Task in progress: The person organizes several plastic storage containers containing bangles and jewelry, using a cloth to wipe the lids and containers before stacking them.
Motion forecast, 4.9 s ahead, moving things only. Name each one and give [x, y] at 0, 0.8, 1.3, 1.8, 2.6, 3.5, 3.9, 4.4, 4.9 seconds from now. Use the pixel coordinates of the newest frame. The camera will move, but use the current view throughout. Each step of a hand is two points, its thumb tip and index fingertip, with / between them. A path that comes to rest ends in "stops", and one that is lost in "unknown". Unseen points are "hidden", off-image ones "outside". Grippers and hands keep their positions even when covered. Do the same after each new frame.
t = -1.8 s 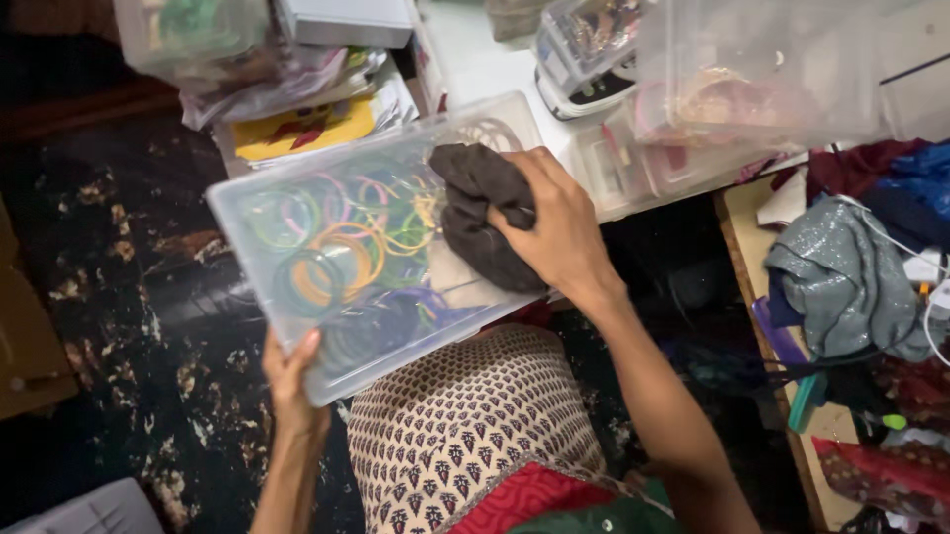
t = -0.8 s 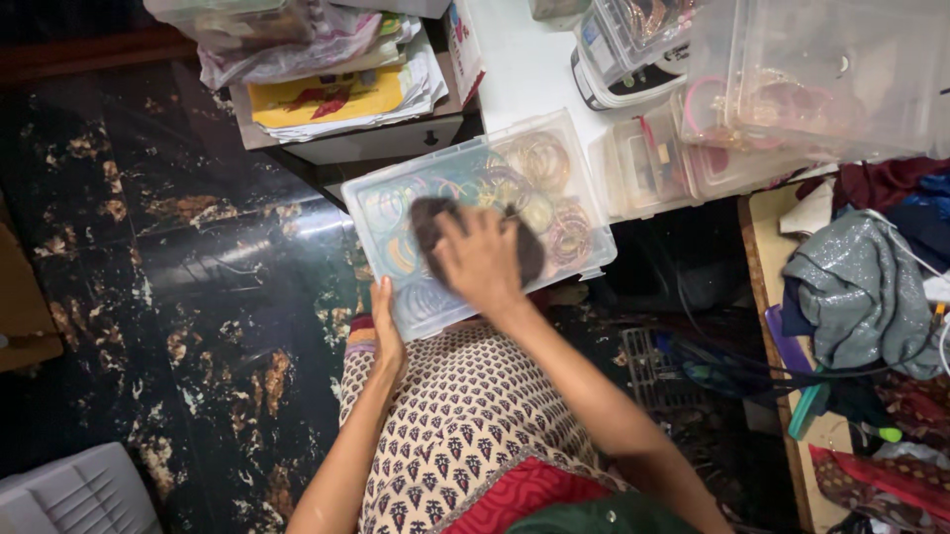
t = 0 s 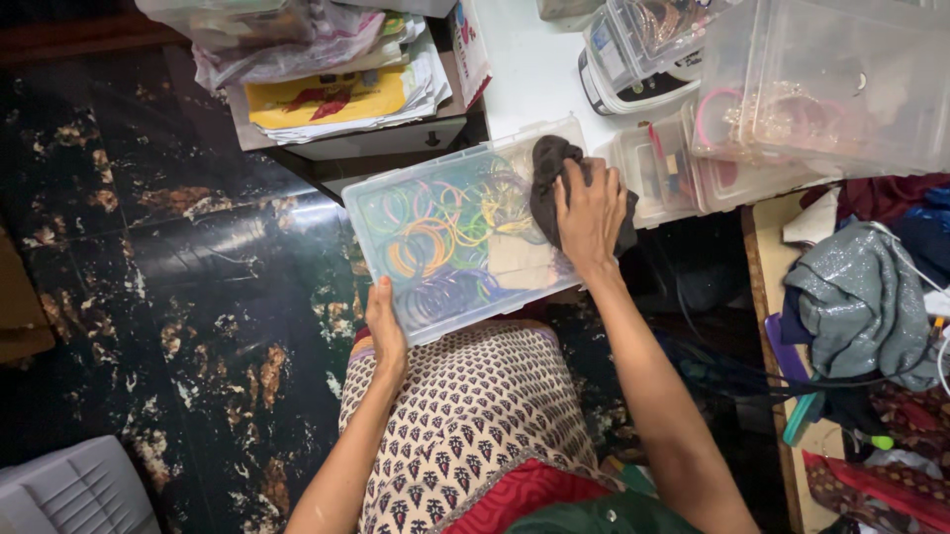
flat clear plastic box of colorful bangles: [485, 230] [483, 235] [483, 233] [483, 232] [490, 201] [495, 181] stops
dark brown cloth: [579, 197] [417, 249] [489, 204] [566, 174] [467, 225] [525, 170] [501, 178] [577, 165] [513, 210]
left hand: [382, 279]/[400, 286] [385, 290]/[395, 281] [384, 282]/[398, 286] [381, 273]/[381, 266] [390, 204]/[365, 175] [458, 262]/[441, 205] [435, 249]/[457, 218] [442, 273]/[467, 199] [436, 246]/[459, 211]
right hand: [559, 181]/[568, 161] [388, 255]/[370, 226] [453, 192]/[453, 167] [539, 150]/[547, 128] [427, 225]/[427, 197] [490, 154]/[494, 128] [465, 174]/[469, 142] [559, 148]/[565, 123] [482, 202]/[484, 174]

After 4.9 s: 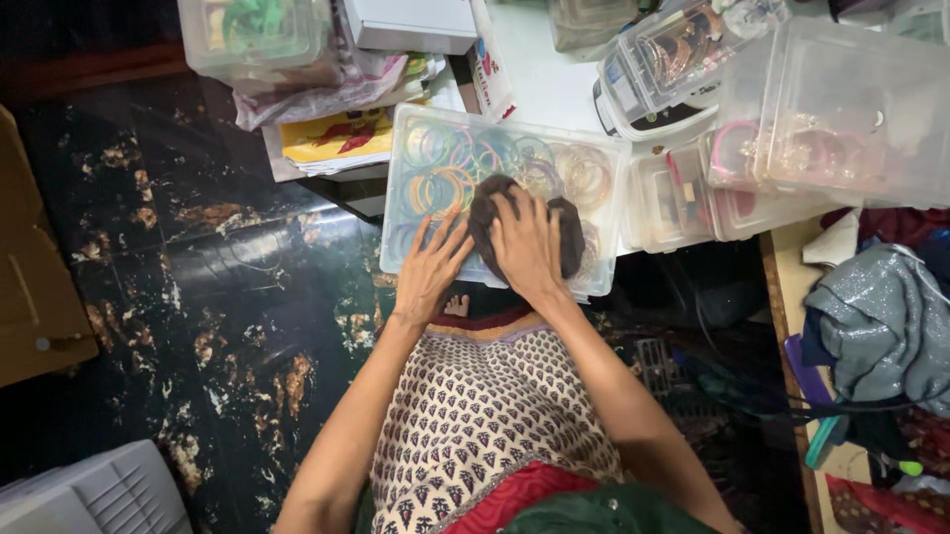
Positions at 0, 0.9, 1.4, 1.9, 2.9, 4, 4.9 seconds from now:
dark brown cloth: [525, 231] [504, 172] [460, 148] [440, 175] [434, 184] [427, 160] [448, 176]
left hand: [451, 265]/[473, 231] [456, 267]/[481, 224] [457, 271]/[482, 229] [461, 276]/[473, 252] [452, 281]/[475, 251] [446, 280]/[468, 249] [446, 270]/[474, 236]
right hand: [495, 224]/[497, 197] [472, 173]/[459, 143] [414, 135]/[411, 101] [392, 186]/[386, 156] [415, 218]/[398, 172] [403, 158]/[376, 120] [420, 184]/[400, 149]

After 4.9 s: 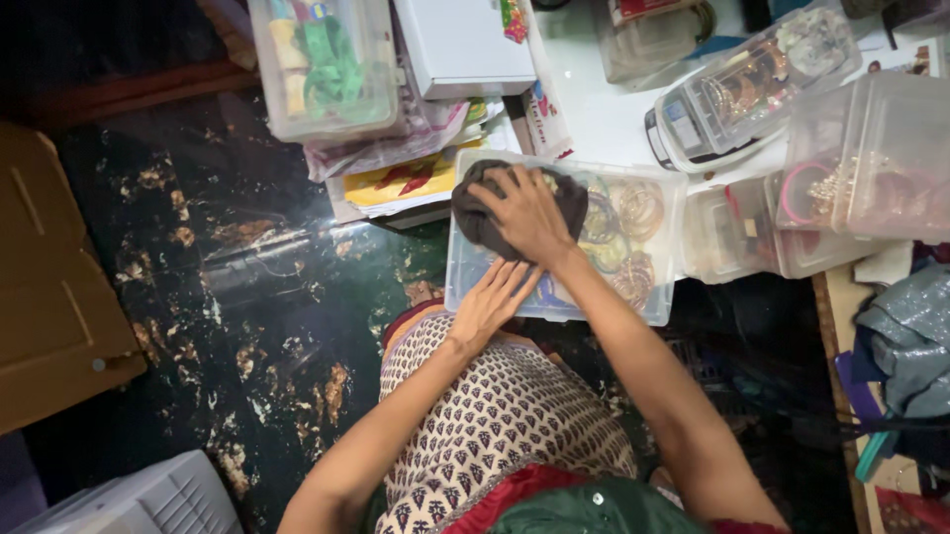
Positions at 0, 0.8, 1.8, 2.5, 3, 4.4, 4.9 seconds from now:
dark brown cloth: [518, 211] [516, 185] [511, 300] [592, 242] [515, 283] [568, 209] [633, 233]
left hand: [510, 296]/[539, 264] [495, 305]/[527, 283] [437, 298]/[454, 232] [442, 303]/[453, 231] [436, 306]/[451, 234] [426, 302]/[449, 236] [487, 282]/[513, 243]
right hand: [490, 218]/[473, 186] [493, 190]/[477, 152] [483, 328]/[467, 295] [559, 238]/[566, 207] [484, 293]/[478, 260] [535, 197]/[545, 168] [622, 208]/[644, 194]

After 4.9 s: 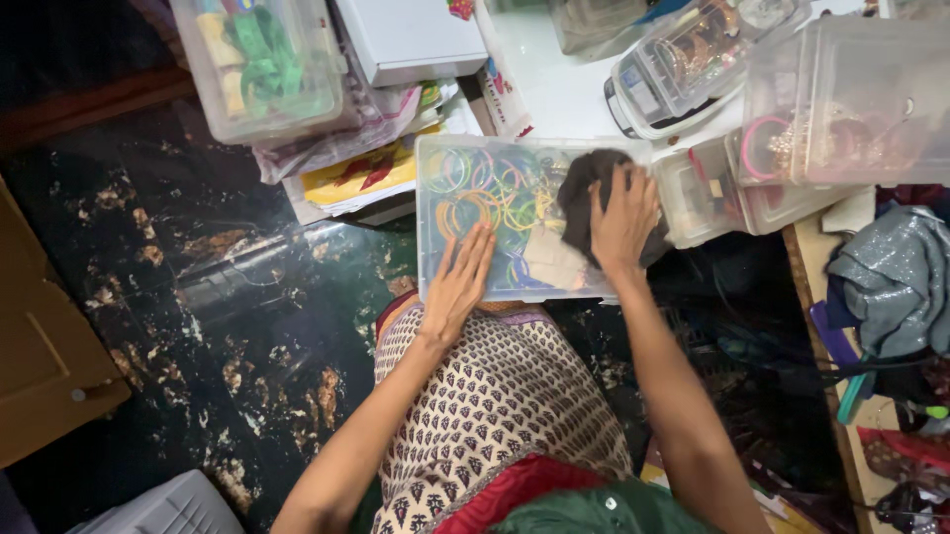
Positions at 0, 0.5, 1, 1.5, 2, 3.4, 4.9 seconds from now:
dark brown cloth: [609, 208] [543, 249] [569, 232] [619, 274] [618, 244] [566, 279] [563, 221]
right hand: [595, 184]/[616, 167] [511, 238]/[517, 210] [543, 217]/[554, 188] [617, 261]/[648, 243] [631, 212]/[647, 212] [539, 255]/[552, 228] [592, 204]/[587, 194]

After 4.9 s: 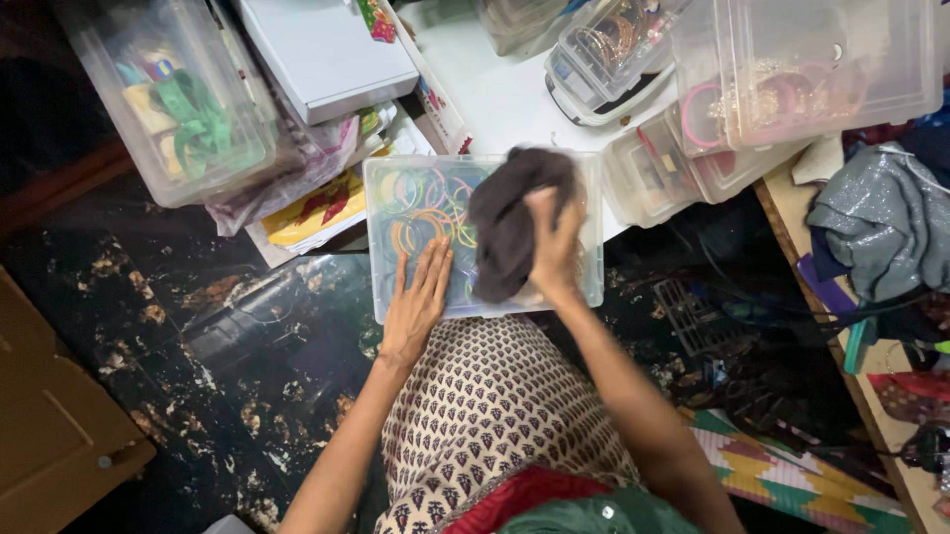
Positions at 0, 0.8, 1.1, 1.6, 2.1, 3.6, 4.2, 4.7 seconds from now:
dark brown cloth: [517, 220] [508, 265] [492, 231] [536, 209] [520, 247] [533, 276] [529, 227] [514, 283]
right hand: [540, 198]/[536, 188] [481, 271]/[491, 235] [462, 233]/[451, 195] [519, 195]/[532, 155] [502, 253]/[514, 239] [504, 293]/[523, 244] [509, 210]/[518, 178] [495, 279]/[512, 251]

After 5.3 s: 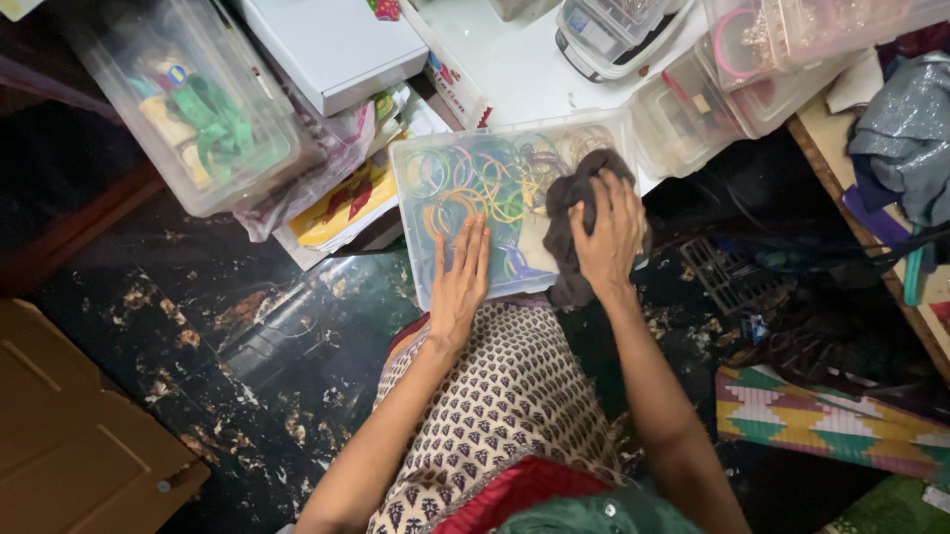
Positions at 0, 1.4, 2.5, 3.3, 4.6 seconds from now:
flat clear plastic box of colorful bangles: [517, 209] [523, 214] [523, 216] [523, 224] [495, 228]
dark brown cloth: [592, 223] [499, 237] [542, 283] [559, 288] [575, 337]
left hand: [462, 273]/[482, 226] [396, 268]/[437, 256] [429, 271]/[433, 262] [411, 263]/[429, 271] [458, 294]/[452, 290]
right hand: [580, 204]/[596, 180] [466, 230]/[478, 193] [539, 319]/[515, 294] [535, 303]/[526, 290] [579, 349]/[597, 317]

